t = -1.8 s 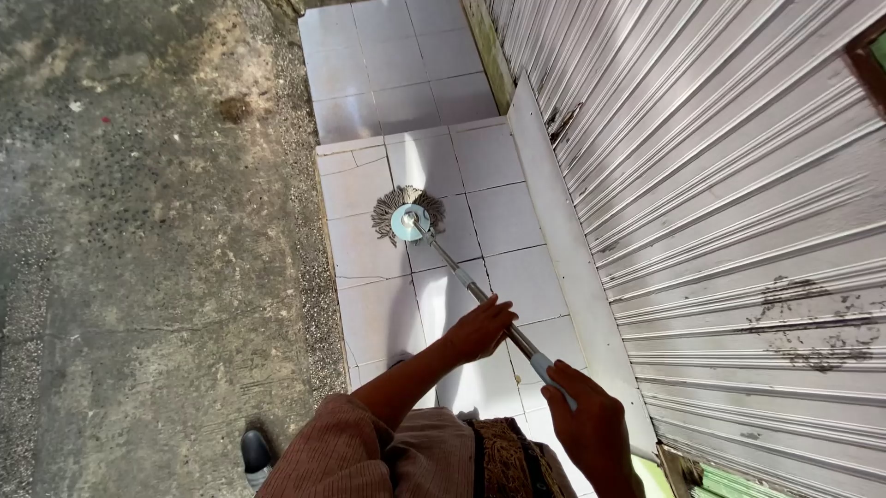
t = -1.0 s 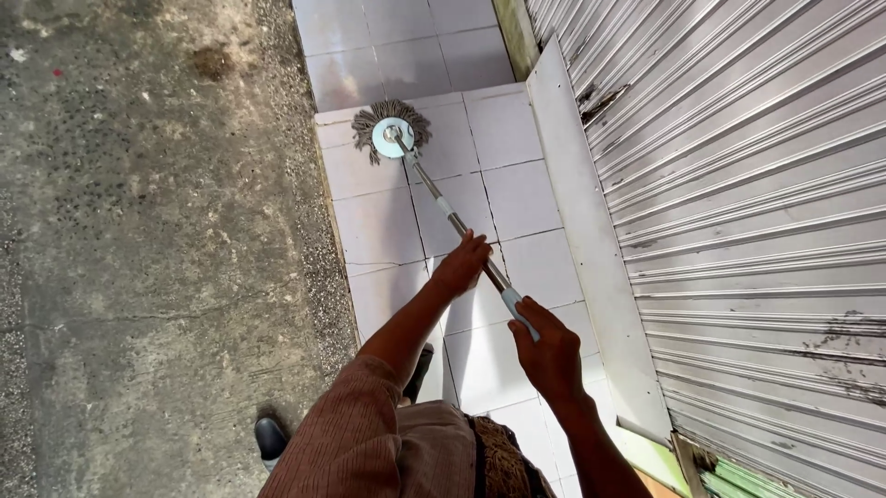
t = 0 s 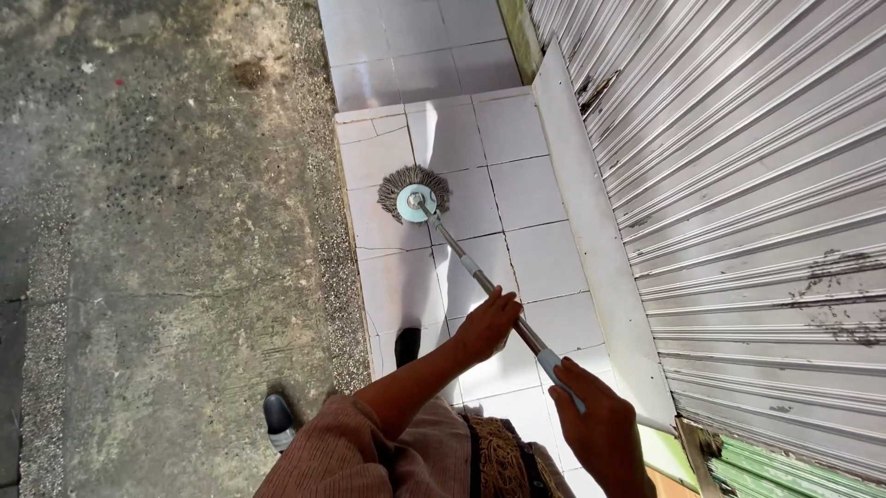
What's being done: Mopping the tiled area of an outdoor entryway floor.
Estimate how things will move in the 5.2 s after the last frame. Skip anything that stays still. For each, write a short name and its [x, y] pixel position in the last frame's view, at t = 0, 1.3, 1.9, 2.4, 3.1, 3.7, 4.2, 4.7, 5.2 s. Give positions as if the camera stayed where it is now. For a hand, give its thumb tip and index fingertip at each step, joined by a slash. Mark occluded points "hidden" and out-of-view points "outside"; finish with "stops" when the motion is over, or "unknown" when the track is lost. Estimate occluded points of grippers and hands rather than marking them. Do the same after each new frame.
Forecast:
spin mop with light blue head and metal handle: [469, 264] [411, 210] [459, 300] [409, 246] [403, 219] [452, 308] [419, 251] [397, 198] [441, 250]
left hand: [515, 322]/[518, 307] [455, 265]/[458, 253] [505, 348]/[509, 340] [448, 296]/[455, 288] [442, 268]/[449, 259] [502, 361]/[503, 345] [455, 304]/[460, 290] [432, 252]/[437, 242] [480, 301]/[489, 292]
right hand: [553, 392]/[560, 367] [474, 313]/[477, 293] [542, 438]/[547, 403] [471, 359]/[476, 334] [464, 330]/[466, 307] [543, 445]/[545, 417] [478, 367]/[485, 345] [450, 301]/[456, 282] [518, 374]/[525, 348]

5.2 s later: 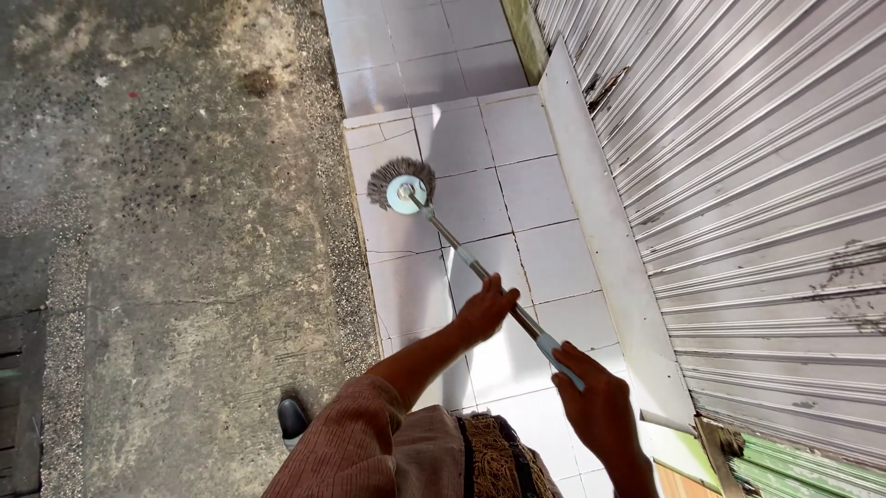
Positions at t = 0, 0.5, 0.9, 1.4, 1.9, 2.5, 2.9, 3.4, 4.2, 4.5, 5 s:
spin mop with light blue head and metal handle: [465, 256] [503, 291] [464, 225] [384, 193] [398, 172] [433, 146] [489, 169] [539, 193] [547, 94] [540, 68] [567, 158]
left hand: [506, 305]/[514, 296] [540, 342]/[555, 331] [492, 279]/[508, 269] [420, 304]/[417, 257] [380, 287]/[395, 259] [394, 206]/[397, 195] [411, 188]/[420, 181] [451, 155]/[460, 152] [449, 52]/[465, 52] outside [492, 57]/[511, 65]
right hand: [553, 377]/[559, 351] [605, 425]/[610, 401] [522, 335]/[528, 318] [448, 254]/[426, 244] [415, 252]/[413, 213] [408, 200]/[413, 195] [452, 212]/[456, 208] [482, 223]/[490, 219] [488, 123]/[492, 120] [477, 101]/[483, 99] [514, 174]/[516, 175]

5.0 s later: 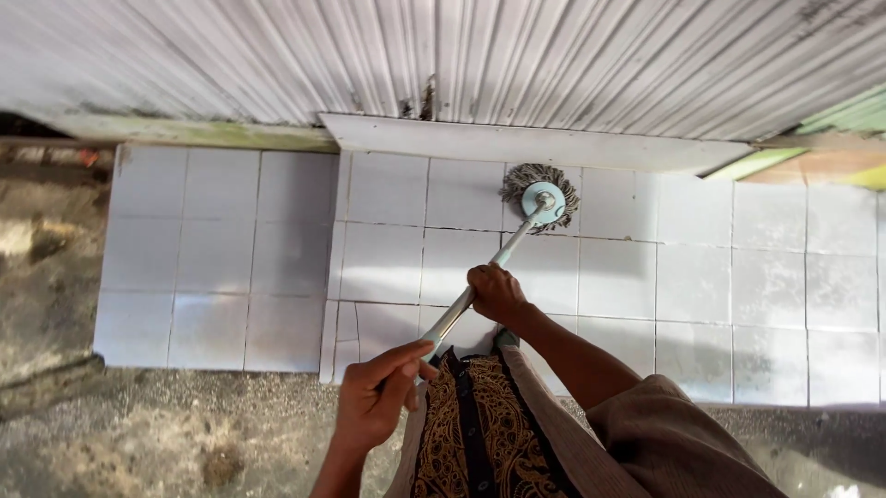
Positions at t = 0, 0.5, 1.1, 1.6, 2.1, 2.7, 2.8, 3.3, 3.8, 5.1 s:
spin mop with light blue head and metal handle: [501, 257] [605, 222] [656, 243] [568, 248] [467, 236] [504, 231] [526, 228] [578, 241] [481, 245] [334, 299]
left hand: [410, 364]/[425, 344] [551, 315]/[567, 300] [611, 321]/[629, 313] [516, 338]/[532, 328] [348, 351]/[369, 332] [411, 323]/[429, 308] [443, 318]/[463, 308] [536, 336]/[549, 322] [429, 340]/[441, 321] [301, 426]/[315, 407]
right hand: [472, 285]/[475, 285] [556, 255]/[560, 251] [602, 268]/[608, 268] [531, 271]/[536, 264] [423, 262]/[434, 253] [475, 259]/[478, 254] [496, 257]/[500, 252] [535, 266]/[547, 254] [454, 271]/[462, 263] [366, 311]/[368, 307]

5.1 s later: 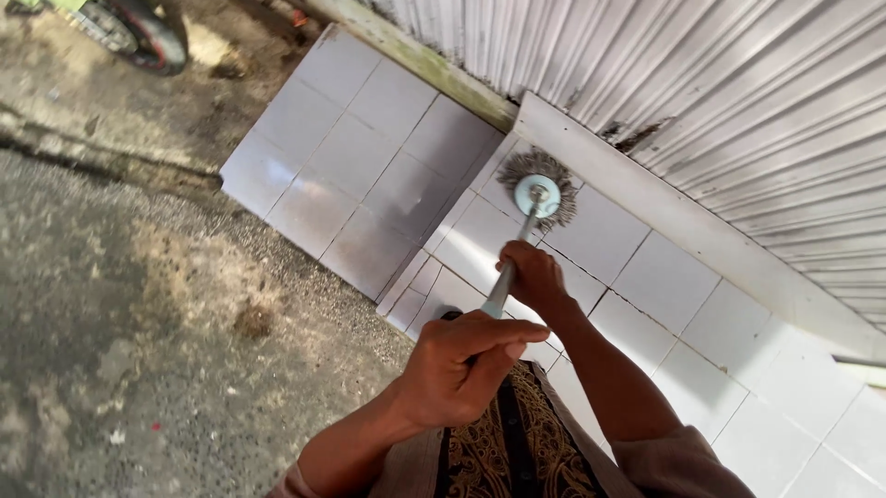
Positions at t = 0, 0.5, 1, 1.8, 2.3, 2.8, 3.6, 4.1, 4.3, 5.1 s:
spin mop with light blue head and metal handle: [523, 238] [683, 259] [810, 298] [780, 266] [604, 198] [577, 205] [745, 225] [754, 225] [740, 225] [652, 197]
left hand: [515, 342]/[538, 332] [683, 311]/[701, 306] [802, 376]/[821, 377] [816, 363]/[853, 360] [624, 300]/[648, 280] [627, 329]/[647, 311] [790, 292]/[810, 284] [743, 298]/[762, 294] [706, 309]/[729, 305] [607, 303]/[620, 288]
right hand: [501, 264]/[505, 263] [623, 283]/[624, 281] [711, 304]/[712, 304] [666, 278]/[676, 281] [548, 240]/[554, 240] [542, 245]/[548, 240] [664, 250]/[665, 252] [659, 246]/[664, 243] [637, 239]/[646, 231] [549, 213]/[557, 215]

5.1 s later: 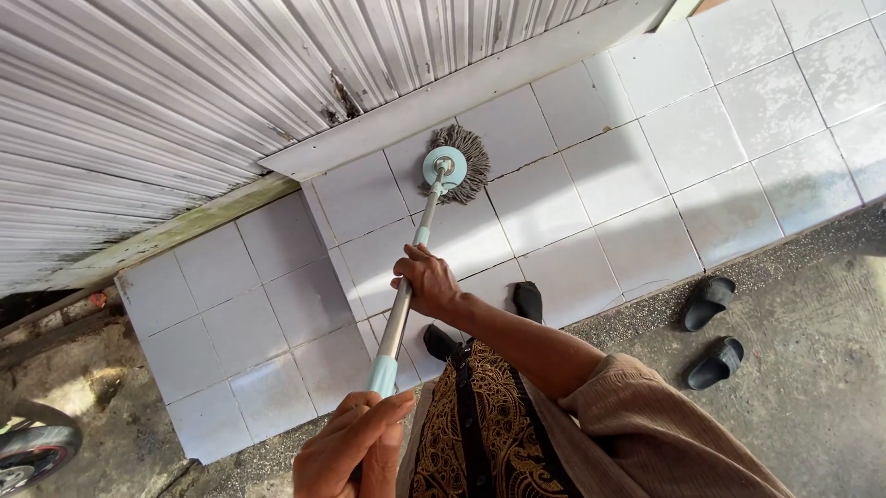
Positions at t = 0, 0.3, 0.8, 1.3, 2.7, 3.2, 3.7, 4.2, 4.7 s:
spin mop with light blue head and metal handle: [421, 237] [411, 240] [475, 228] [562, 219] [647, 229] [669, 129] [693, 85] [630, 125] [511, 210]
left hand: [397, 422]/[402, 394] [385, 434]/[390, 414] [421, 394]/[436, 378] [526, 360]/[539, 349] [643, 356]/[657, 345] [663, 230]/[676, 216] [705, 160]/[717, 141] [660, 204]/[665, 182] [589, 314]/[583, 292]
right hand: [395, 282]/[402, 278] [394, 287]/[397, 279] [454, 262]/[452, 257] [517, 259]/[529, 237] [581, 262]/[598, 244] [606, 192]/[621, 172] [628, 160]/[640, 143] [570, 202]/[579, 191] [499, 271]/[499, 256]

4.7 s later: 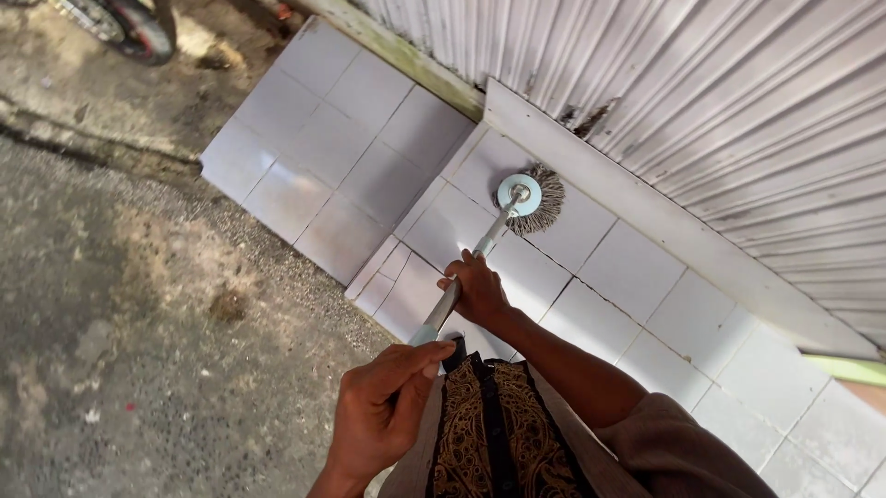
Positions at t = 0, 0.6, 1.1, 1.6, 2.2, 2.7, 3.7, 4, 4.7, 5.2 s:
spin mop with light blue head and metal handle: [483, 246] [472, 256] [507, 325] [563, 453] [555, 405] [524, 300] outside outside [510, 320] [554, 368]
left hand: [433, 362]/[447, 344] [489, 353]/[492, 334] [547, 445]/[547, 420] outside outside [629, 384]/[617, 365] outside outside [620, 393]/[615, 385] [689, 454]/[672, 438]
right hand: [441, 282]/[452, 273] [472, 288]/[470, 274] [508, 354]/[506, 337] [557, 455]/[552, 435] [553, 413]/[540, 396] [543, 339]/[523, 308] outside outside [540, 361]/[522, 334] [578, 408]/[557, 376]

